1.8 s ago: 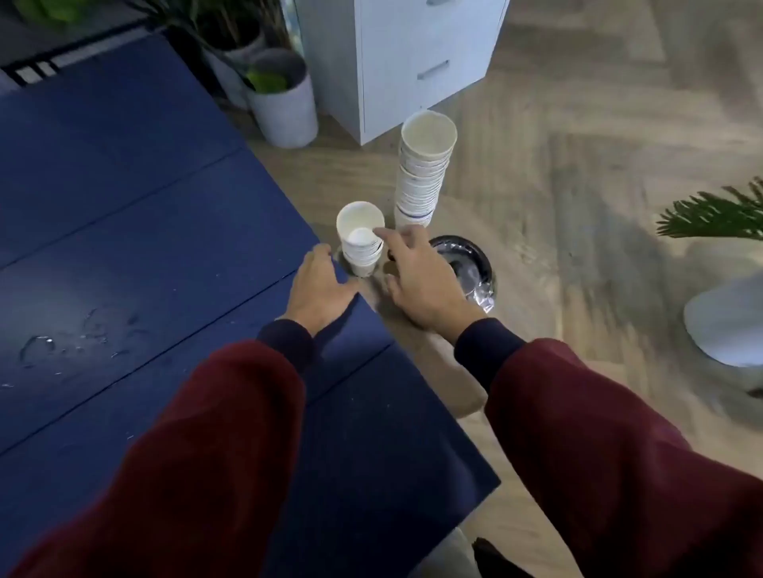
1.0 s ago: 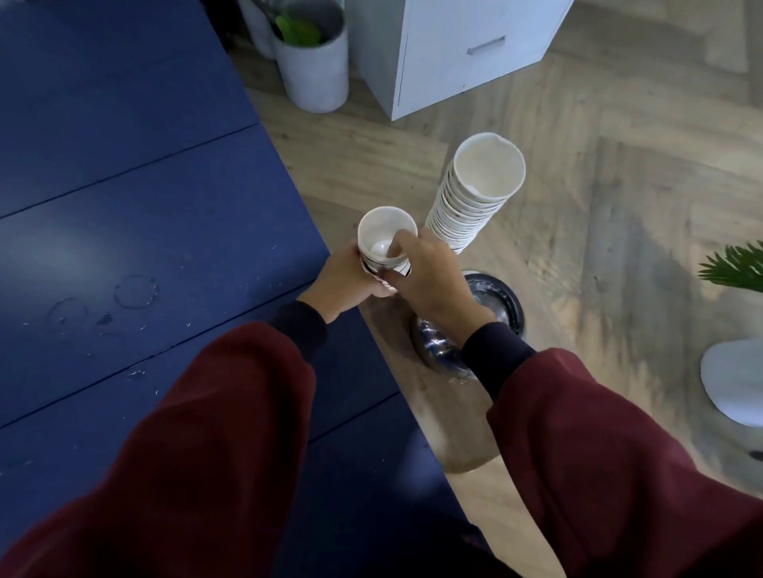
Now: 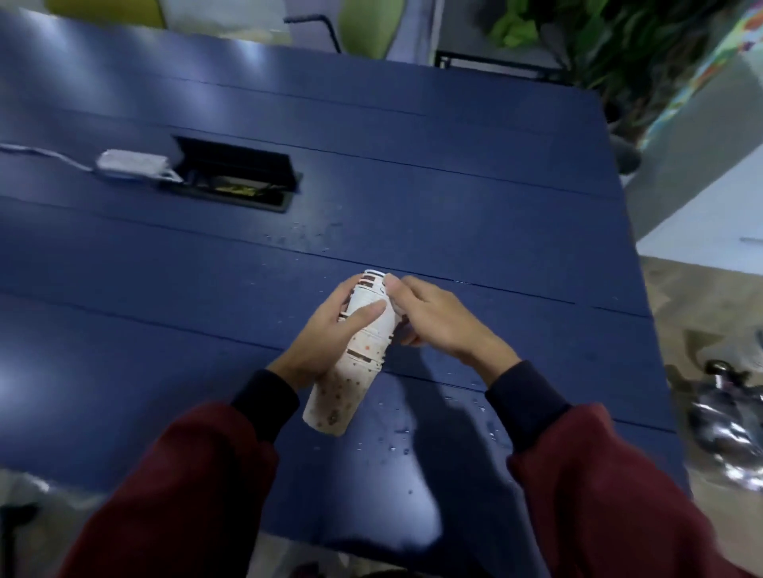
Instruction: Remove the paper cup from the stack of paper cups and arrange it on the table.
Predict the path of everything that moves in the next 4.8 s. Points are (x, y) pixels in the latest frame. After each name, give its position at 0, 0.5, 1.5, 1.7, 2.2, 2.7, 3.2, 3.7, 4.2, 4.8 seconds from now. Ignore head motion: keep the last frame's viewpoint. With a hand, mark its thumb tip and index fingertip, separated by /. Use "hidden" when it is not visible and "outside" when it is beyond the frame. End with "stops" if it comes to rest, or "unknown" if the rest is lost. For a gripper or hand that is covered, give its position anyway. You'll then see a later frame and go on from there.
short stack of paper cups with polka-dot bottom cup: (353, 355) (212, 383) (171, 300) (166, 301) (163, 296) (164, 308) (202, 321) (212, 328) (203, 333) (180, 345)
left hand: (384, 304)/(381, 282) (248, 339)/(251, 312) (208, 268)/(213, 255) (211, 271)/(217, 258) (199, 260)/(210, 266) (210, 275)/(222, 275) (243, 283)/(254, 284) (259, 290)/(271, 289) (248, 297)/(254, 309) (227, 305)/(239, 314)
right hand: (384, 276)/(393, 312) (248, 288)/(259, 308) (234, 236)/(239, 244) (222, 245)/(222, 264) (249, 238)/(246, 229) (220, 254)/(233, 279) (340, 253)/(343, 250) (265, 272)/(281, 299) (298, 279)/(307, 276) (253, 264)/(263, 282)

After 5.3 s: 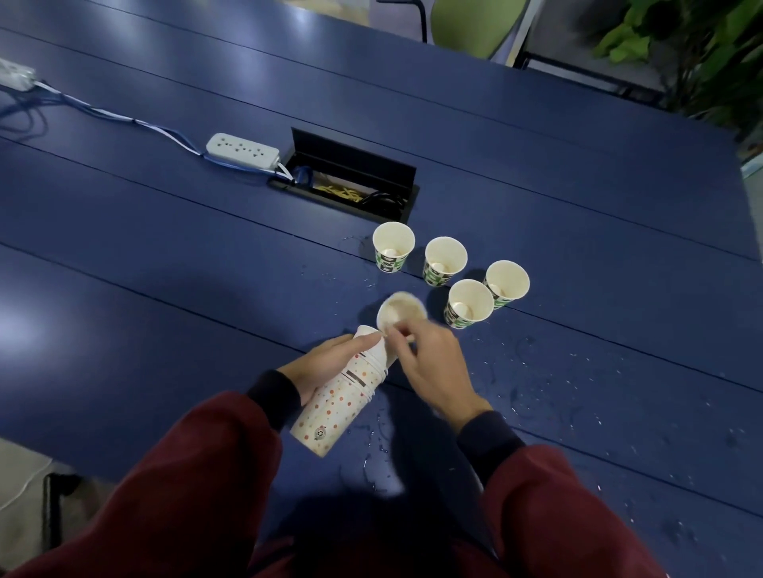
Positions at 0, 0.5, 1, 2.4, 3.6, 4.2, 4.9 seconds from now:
short stack of paper cups with polka-dot bottom cup: (340, 392) (341, 399) (317, 387) (421, 434) (407, 440) (397, 444) (323, 402)
polka-dot paper cup: (401, 317) (398, 322) (399, 289) (406, 294) stops
green patterned paper cup: hidden hidden hidden hidden (441, 385) (450, 342) (450, 342)
left hand: (382, 335)/(387, 356) (383, 348)/(385, 367) (357, 335)/(354, 353) (474, 427)/(456, 406) (459, 422)/(445, 415) (425, 383)/(430, 410) (354, 378)/(354, 365)
right hand: (391, 328)/(393, 329) (402, 327)/(405, 316) (409, 313)/(405, 308) (472, 383)/(473, 406) (461, 375)/(470, 402) (431, 383)/(427, 369) (374, 310)/(373, 323)

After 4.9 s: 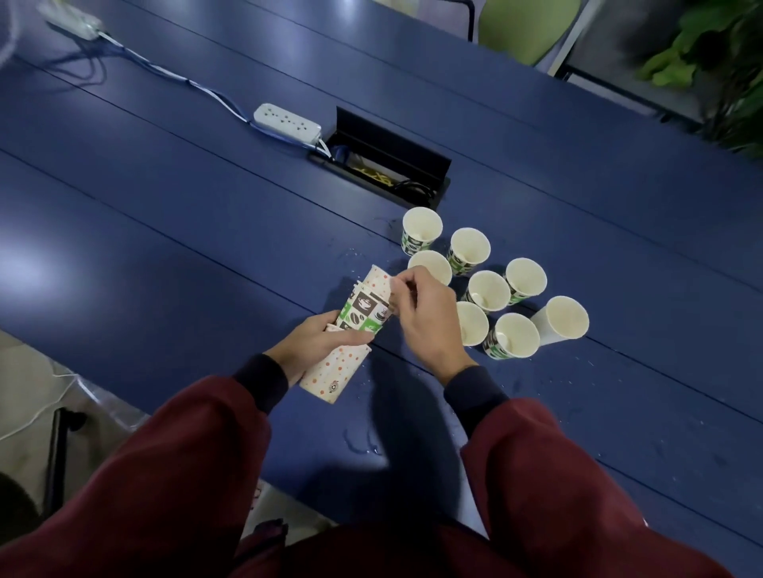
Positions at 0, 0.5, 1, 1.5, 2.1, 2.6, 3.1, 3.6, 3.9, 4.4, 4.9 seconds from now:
short stack of paper cups with polka-dot bottom cup: (337, 361) (284, 343) (320, 338) (360, 298) (353, 295) stops
polka-dot paper cup: (377, 287) (375, 250) stops
green patterned paper cup: (364, 311) (320, 296) (369, 294) (405, 319) (409, 342) (399, 355) (405, 332) (387, 340) stops
green patterned paper cup: hidden hidden hidden hidden (418, 331) (520, 356) (491, 370) (490, 372) (497, 375) stops
left hand: (371, 340)/(370, 330) (320, 319)/(320, 311) (360, 321)/(345, 299) (375, 316)/(364, 269) (424, 368)/(420, 313) (420, 372)/(403, 330) (425, 361)/(404, 306) (454, 370)/(455, 341) (498, 392)/(504, 372) (641, 448)/(643, 433) (760, 516)/(762, 505)
right hand: (398, 279)/(396, 291) (365, 269)/(365, 257) (378, 293)/(387, 313) (411, 325)/(413, 327) (414, 328)/(407, 345) (549, 368)/(535, 375) (485, 409)/(482, 391) (507, 402)/(502, 393) (550, 417)/(545, 408) (674, 495)/(668, 482) outside

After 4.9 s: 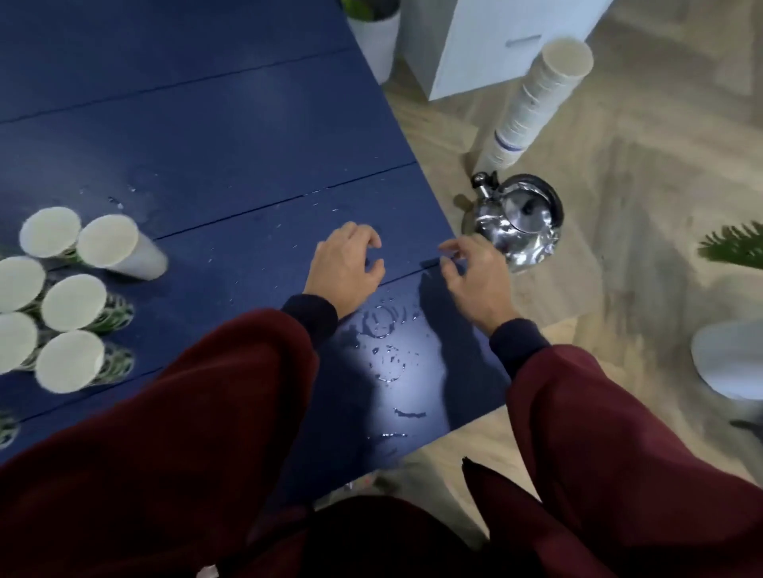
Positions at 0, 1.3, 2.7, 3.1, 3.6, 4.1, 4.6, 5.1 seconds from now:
stack of white paper cups with blue band: (501, 151) (511, 147) (158, 367) outside outside outside outside outside
stack of white and dotted paper cups: (544, 86) (544, 79) (78, 224) outside outside outside outside outside
left hand: (375, 262)/(374, 251) (532, 157)/(532, 135) (160, 336)/(116, 288) outside outside outside outside outside
right hand: (450, 262)/(445, 254) (516, 128)/(529, 110) (109, 279)/(123, 239) outside outside outside outside outside

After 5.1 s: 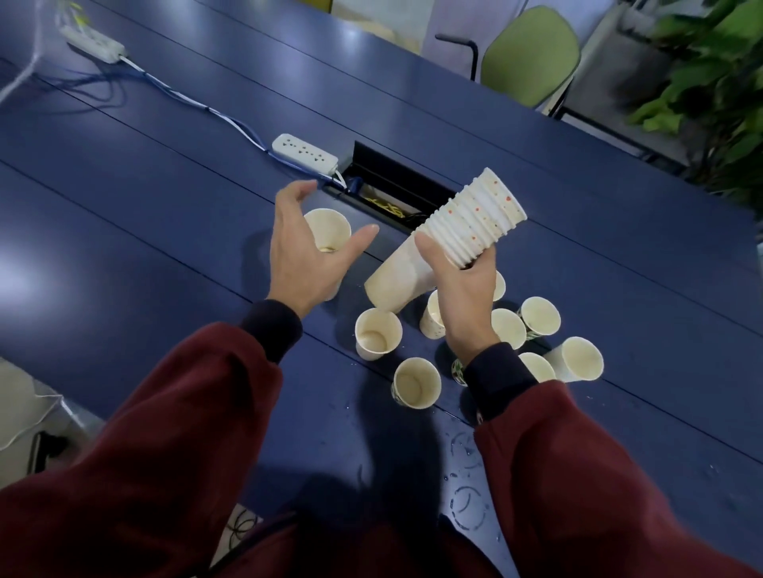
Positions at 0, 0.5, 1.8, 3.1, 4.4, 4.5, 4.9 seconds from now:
stack of white and dotted paper cups: (447, 240) (525, 346) (580, 515) (551, 523) (557, 515) (560, 515) (572, 527)
left hand: (372, 229)/(316, 190) (555, 375)/(535, 293) (631, 507)/(595, 457) (604, 513)/(582, 480) (609, 496)/(577, 471) (613, 500)/(583, 471) (618, 510)/(602, 484)
right hand: (418, 239)/(458, 225) (577, 329)/(549, 323) (659, 431)/(655, 408) (613, 474)/(609, 465) (665, 463)/(660, 459) (663, 467)/(663, 466) (633, 478)/(634, 508)

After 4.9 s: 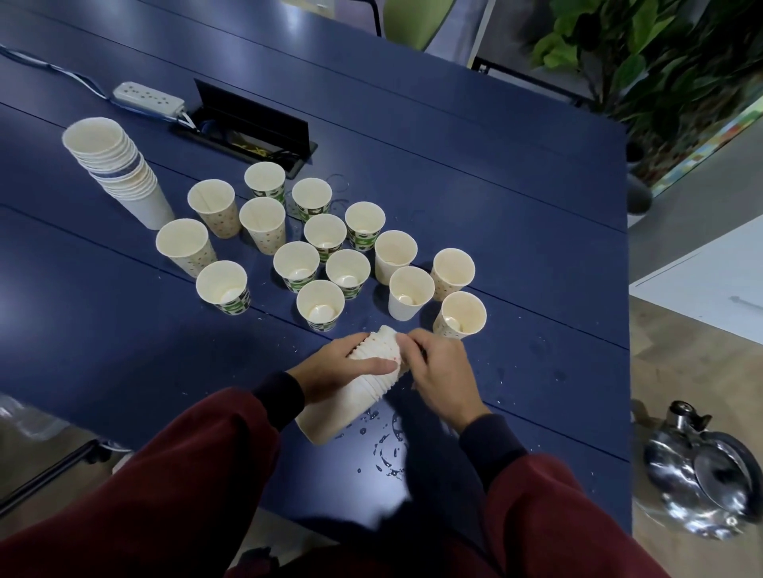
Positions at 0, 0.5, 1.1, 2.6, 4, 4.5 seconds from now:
stack of white and dotted paper cups: (351, 385) (321, 409) (306, 420) (157, 369) (204, 399) (237, 432)
white paper cup: hidden hidden hidden (269, 316) (249, 306) (249, 306)
white paper cup: hidden hidden hidden hidden (240, 370) (347, 380)
left hand: (394, 364)/(393, 350) (365, 382)/(357, 375) (354, 399)/(354, 394) (190, 326)/(199, 337) (247, 403)/(242, 382) (293, 418)/(280, 392)
right hand: (401, 332)/(409, 361) (370, 347)/(370, 330) (372, 384)/(370, 411) (255, 326)/(260, 344) (284, 367)/(272, 386) (334, 408)/(349, 378)

